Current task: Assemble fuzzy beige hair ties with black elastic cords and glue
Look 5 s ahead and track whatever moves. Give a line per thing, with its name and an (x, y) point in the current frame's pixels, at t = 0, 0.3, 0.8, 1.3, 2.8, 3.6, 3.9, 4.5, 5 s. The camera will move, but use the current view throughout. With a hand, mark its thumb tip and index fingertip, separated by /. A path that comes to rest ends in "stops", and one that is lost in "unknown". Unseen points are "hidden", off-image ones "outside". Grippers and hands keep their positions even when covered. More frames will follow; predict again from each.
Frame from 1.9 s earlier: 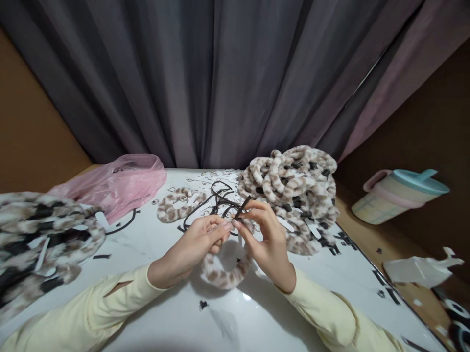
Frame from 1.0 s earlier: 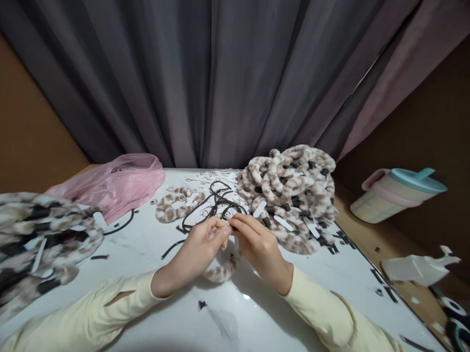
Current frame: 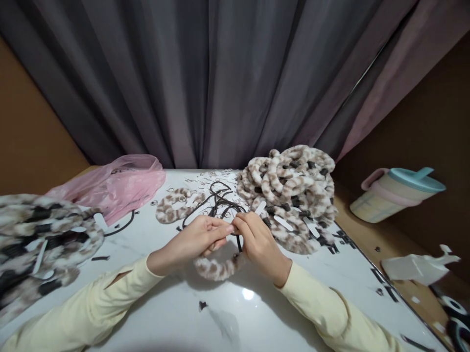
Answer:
fuzzy beige spotted hair tie: (218, 260) (217, 258) (218, 261) (216, 259) (228, 254) (226, 253) (226, 256) (225, 256) (229, 252)
short black elastic cord: (239, 241) (238, 239) (231, 241) (229, 228) (238, 231) (236, 227) (235, 230) (231, 225) (236, 228)
left hand: (237, 229)/(217, 246) (234, 223)/(214, 242) (234, 224)/(212, 237) (231, 219)/(214, 227) (227, 236)/(226, 242) (229, 231)/(224, 239) (231, 234)/(221, 245) (227, 226)/(216, 241) (227, 231)/(224, 240)
right hand: (239, 228)/(229, 224) (239, 228)/(227, 222) (237, 235)/(227, 223) (244, 233)/(230, 231) (245, 222)/(234, 229) (236, 233)/(232, 227) (237, 236)/(233, 237) (238, 236)/(230, 230) (234, 232)/(225, 223)

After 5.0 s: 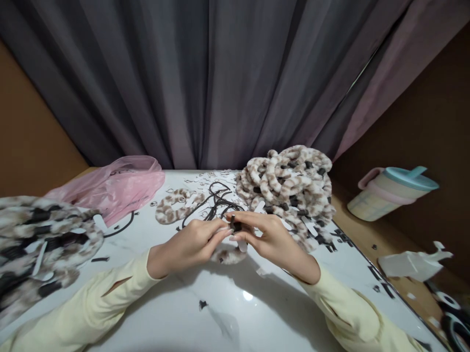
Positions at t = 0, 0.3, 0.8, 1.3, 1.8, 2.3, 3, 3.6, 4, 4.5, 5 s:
fuzzy beige spotted hair tie: (229, 251) (231, 247) (217, 241) (223, 229) (245, 259) (246, 273) (240, 275) (239, 257) (238, 269) (238, 276) (231, 284)
short black elastic cord: (235, 227) (237, 233) (236, 240) (242, 240) (256, 265) (251, 276) (251, 270) (254, 267) (244, 277) (251, 271) (251, 267)
left hand: (226, 230)/(224, 240) (231, 242)/(225, 248) (231, 256)/(231, 254) (232, 247)/(232, 251) (252, 263)/(247, 282) (252, 268)/(248, 285) (253, 264)/(247, 277) (248, 269)/(249, 273) (248, 263)/(248, 275) (253, 270)/(247, 285) (252, 262)/(246, 278)
right hand: (233, 232)/(225, 222) (235, 224)/(232, 230) (235, 243)/(236, 247) (246, 243)/(237, 242) (270, 270)/(251, 257) (256, 273)/(248, 259) (257, 271)/(248, 249) (262, 267)/(250, 266) (251, 269)/(242, 255) (252, 270)/(245, 263) (254, 269)/(248, 263)

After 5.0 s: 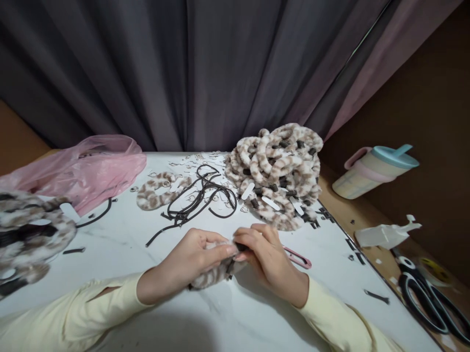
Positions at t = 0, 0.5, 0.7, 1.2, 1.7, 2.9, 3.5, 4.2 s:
fuzzy beige spotted hair tie: (217, 267) (228, 256) (222, 261) (232, 253) (224, 259) (221, 271) (217, 266) (225, 260)
short black elastic cord: (239, 248) (238, 241) (235, 239) (239, 246) (237, 243) stops
left hand: (239, 245)/(234, 260) (232, 241)/(232, 251) (228, 237)/(229, 246) (229, 254)/(234, 253) (229, 238)/(231, 247) (234, 244)/(223, 259) (231, 238)/(216, 250) (225, 239)/(215, 254)
right hand: (242, 250)/(236, 245) (245, 261)/(234, 259) (248, 258)/(235, 261) (254, 250)/(239, 255) (248, 247)/(237, 250) (241, 255)/(233, 237) (237, 258)/(228, 252) (246, 256)/(231, 257)

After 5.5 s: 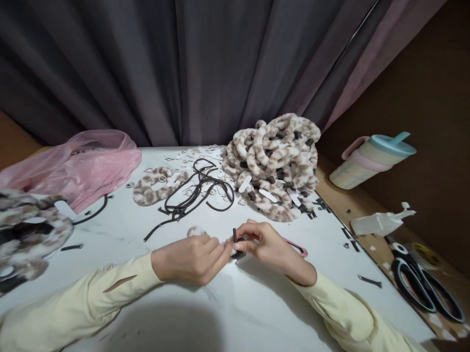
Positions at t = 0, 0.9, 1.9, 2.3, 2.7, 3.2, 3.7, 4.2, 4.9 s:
fuzzy beige spotted hair tie: (214, 242) (222, 231) (222, 229) (218, 232) (211, 233) (209, 234) (210, 232) (220, 243) (219, 255)
short black elastic cord: (236, 241) (239, 233) (235, 232) (239, 236) (238, 238) (235, 242) (237, 236) (234, 235) (230, 233)
left hand: (225, 255)/(231, 246) (229, 235)/(228, 246) (224, 235)/(228, 238) (230, 246)/(232, 245) (228, 253)/(231, 251) (227, 267)/(231, 254) (225, 247)/(228, 245) (229, 239)/(227, 247) (231, 236)/(228, 245)
right hand: (234, 243)/(236, 246) (238, 237)/(232, 228) (246, 232)/(242, 238) (242, 228)/(242, 235) (238, 229)/(238, 237) (231, 240)/(230, 239) (237, 245)/(231, 244) (235, 245)/(227, 234) (234, 244)/(226, 231)

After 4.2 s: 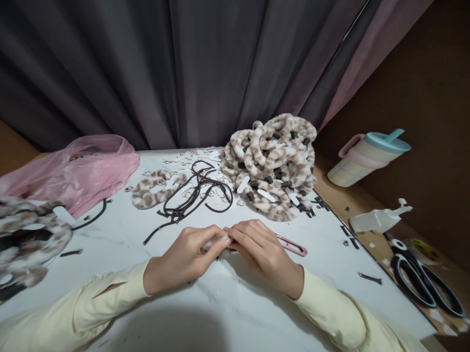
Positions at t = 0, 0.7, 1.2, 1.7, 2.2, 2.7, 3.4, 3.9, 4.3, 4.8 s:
fuzzy beige spotted hair tie: (219, 244) (218, 256) (213, 264) (216, 261) (215, 260) (217, 257) (224, 255) (228, 258) (210, 272) (210, 279)
left hand: (227, 240)/(226, 248) (229, 237)/(227, 246) (227, 236)/(211, 249) (224, 232)/(207, 238) (225, 234)/(213, 242) (224, 235)/(215, 249) (219, 247)/(223, 251) (221, 252)/(225, 254) (236, 249)/(240, 252) (237, 252)/(235, 261)
right hand: (234, 246)/(225, 235) (233, 245)/(224, 232) (230, 239)/(224, 230) (231, 244)/(225, 242) (234, 241)/(226, 241) (242, 243)/(230, 246) (237, 238)/(231, 245) (233, 239)/(234, 231) (233, 245)/(233, 241) (232, 244)/(224, 229)

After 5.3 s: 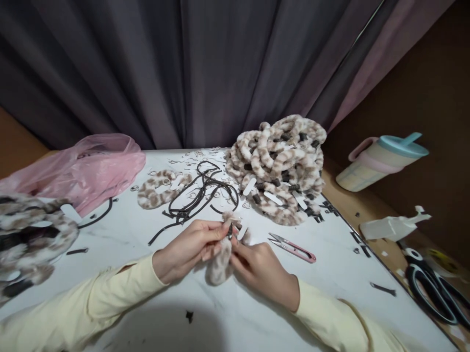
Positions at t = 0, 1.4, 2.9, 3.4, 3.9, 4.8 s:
fuzzy beige spotted hair tie: (222, 254) (235, 252) (227, 240) (235, 244) (234, 241) (229, 240)
short black elastic cord: (231, 233) (232, 243) (238, 259) (241, 266) (239, 257) (238, 256)
white plastic glue bottle: (389, 228) (389, 228) (389, 228) (385, 227) (381, 226) (283, 279)
left hand: (237, 226)/(237, 240) (236, 232)/(228, 250) (247, 256)/(240, 278) (249, 269)/(240, 288) (248, 255)/(245, 272) (244, 252)/(238, 275)
right hand: (228, 253)/(229, 256) (253, 264)/(242, 260) (431, 218)/(422, 212) unknown

